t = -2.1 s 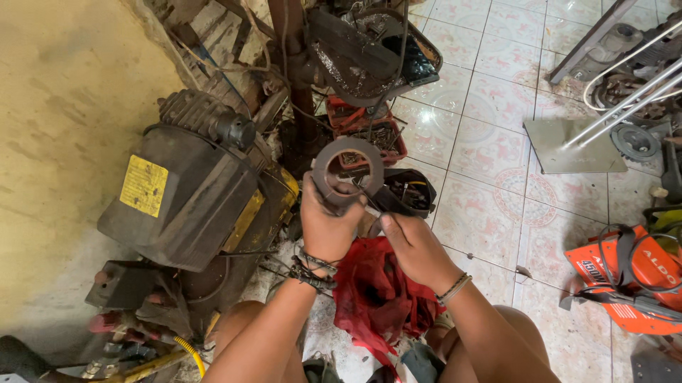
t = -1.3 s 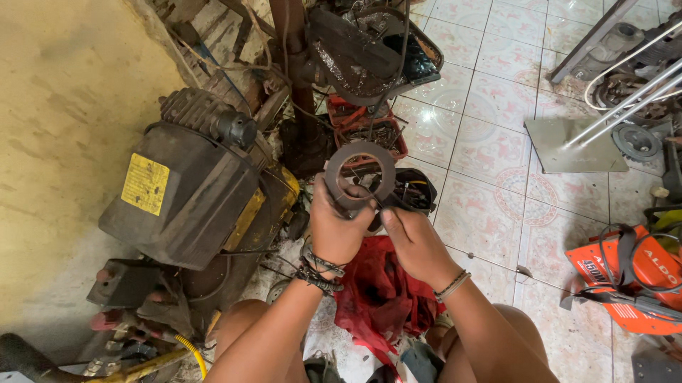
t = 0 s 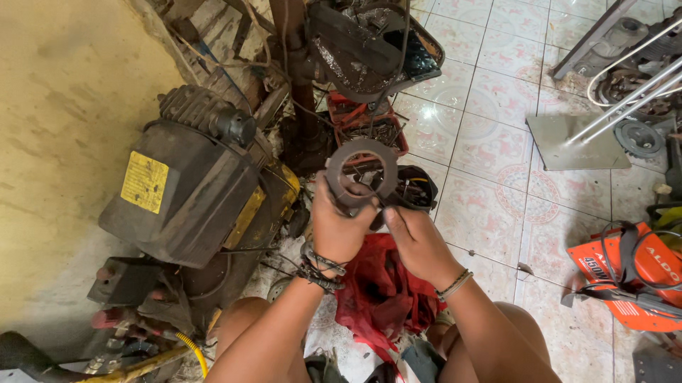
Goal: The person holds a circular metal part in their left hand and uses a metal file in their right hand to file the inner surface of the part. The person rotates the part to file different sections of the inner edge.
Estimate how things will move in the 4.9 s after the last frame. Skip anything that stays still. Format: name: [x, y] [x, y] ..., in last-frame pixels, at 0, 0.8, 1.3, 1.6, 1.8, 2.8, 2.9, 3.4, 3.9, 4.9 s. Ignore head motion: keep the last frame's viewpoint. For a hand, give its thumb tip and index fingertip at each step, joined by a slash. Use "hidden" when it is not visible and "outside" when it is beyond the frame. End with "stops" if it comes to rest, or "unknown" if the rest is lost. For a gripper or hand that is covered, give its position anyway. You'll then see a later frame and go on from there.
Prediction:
circular metal ring plate: [361, 173] [360, 173] [345, 167] [343, 166] [341, 166] [370, 180] [364, 174] [351, 169] [353, 172] [358, 173]
left hand: [369, 198]/[349, 184] [367, 198]/[344, 184] [355, 190]/[333, 180] [355, 189]/[333, 178] [352, 190]/[332, 179] [376, 206]/[355, 193] [374, 201]/[351, 186] [362, 190]/[339, 177] [365, 193]/[340, 180] [370, 196]/[345, 182]

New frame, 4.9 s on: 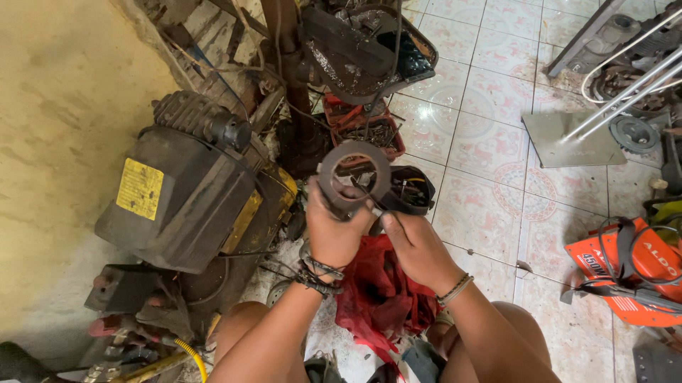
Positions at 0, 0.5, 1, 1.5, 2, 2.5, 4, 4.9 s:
circular metal ring plate: [355, 176] [353, 175] [360, 180] [352, 173] [347, 173] [334, 166] stops
left hand: [367, 199]/[342, 185] [366, 199]/[343, 188] [369, 204]/[348, 193] [363, 196]/[340, 185] [358, 195]/[338, 186] [352, 190]/[324, 173] [352, 190]/[328, 177] [350, 186]/[325, 169]

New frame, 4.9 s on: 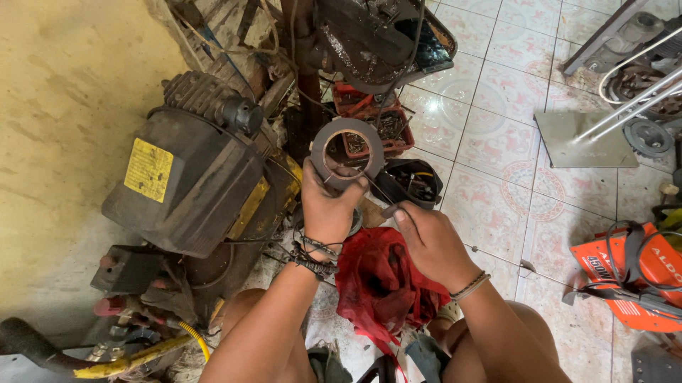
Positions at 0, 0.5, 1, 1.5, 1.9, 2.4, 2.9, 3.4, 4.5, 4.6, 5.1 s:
circular metal ring plate: [347, 153] [328, 146] [344, 152] [364, 164] [372, 168] [356, 159] [345, 156] [336, 151] [369, 168] [357, 160] [354, 160]
left hand: [362, 177]/[336, 158] [346, 170]/[319, 156] [359, 176]/[336, 167] [375, 186]/[351, 172] [381, 189]/[360, 176] [369, 180]/[345, 168] [359, 179]/[332, 162] [355, 174]/[328, 160] [381, 190]/[359, 178] [371, 182]/[347, 173] [367, 180]/[341, 170]

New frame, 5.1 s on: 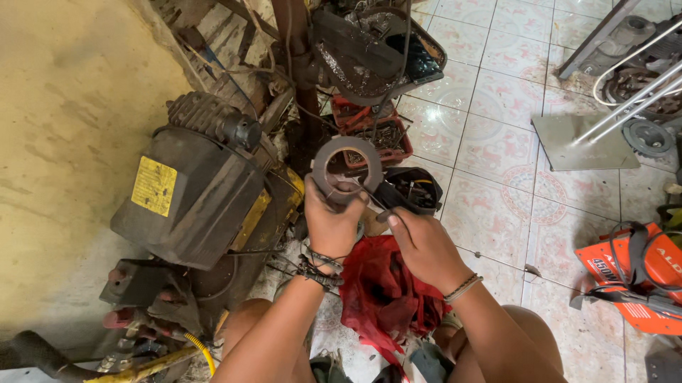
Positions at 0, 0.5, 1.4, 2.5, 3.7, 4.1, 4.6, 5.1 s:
circular metal ring plate: [347, 170] [364, 178] [366, 176] [362, 176] [322, 159] [329, 161] [330, 162] [349, 171]
left hand: [361, 189]/[336, 180] [375, 200]/[352, 189] [377, 201]/[355, 190] [375, 199]/[353, 188] [342, 176]/[287, 166] [344, 179]/[317, 171] [345, 179]/[319, 172] [363, 191]/[339, 182]
right hand: [394, 217]/[392, 233] [396, 214]/[391, 231] [394, 213]/[387, 220] [393, 214]/[388, 223] [398, 223]/[403, 245] [394, 216]/[394, 238] [400, 218]/[387, 231] [398, 215]/[394, 236]

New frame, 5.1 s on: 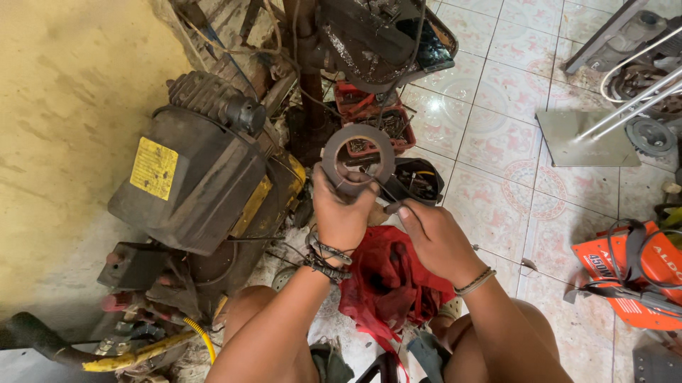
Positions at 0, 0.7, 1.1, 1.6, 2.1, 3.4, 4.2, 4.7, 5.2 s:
circular metal ring plate: [358, 160] [367, 164] [355, 158] [371, 168] [361, 161] [356, 156] [356, 159] [370, 166] [365, 162]
left hand: [372, 181]/[347, 170] [381, 185]/[358, 172] [370, 181]/[347, 172] [375, 192]/[355, 178] [371, 180]/[347, 171] [370, 177]/[344, 162] [371, 180]/[349, 172] [380, 191]/[359, 179] [377, 181]/[353, 170]
right hand: [406, 206]/[400, 227] [403, 206]/[402, 226] [405, 207]/[404, 229] [400, 205]/[397, 225] [400, 207]/[399, 224] [403, 207]/[392, 220] [399, 207]/[395, 213] [398, 204]/[393, 214] [405, 200]/[399, 226]

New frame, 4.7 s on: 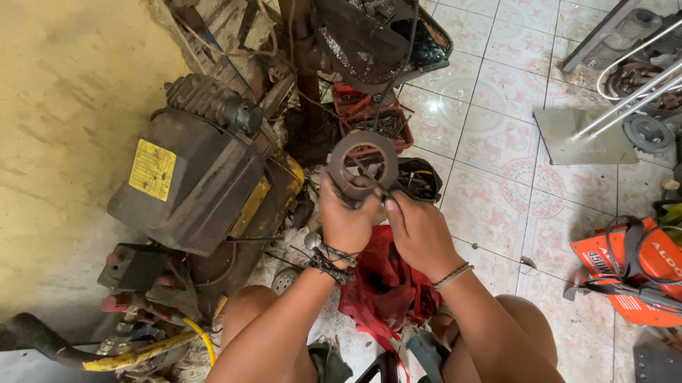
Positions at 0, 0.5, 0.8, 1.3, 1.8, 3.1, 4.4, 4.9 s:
circular metal ring plate: [363, 165] [359, 160] [363, 163] [354, 160] [325, 146] [404, 182] [392, 179] [370, 197]
thin dark metal file blade: [383, 189] [385, 190] [386, 189] [386, 193] [393, 198] [464, 194] [442, 179] [402, 187]
left hand: [374, 190]/[353, 178] [370, 179]/[347, 169] [371, 183]/[350, 172] [369, 178]/[328, 158] [346, 162]/[293, 148] [392, 202]/[386, 179] [384, 193]/[377, 180] [370, 214]/[354, 202]
right hand: [392, 202]/[387, 212] [399, 198]/[394, 224] [395, 197]/[396, 224] [397, 203]/[397, 227] [404, 215]/[409, 237] [442, 187]/[437, 180] [428, 185]/[422, 179] [394, 196]/[394, 192]

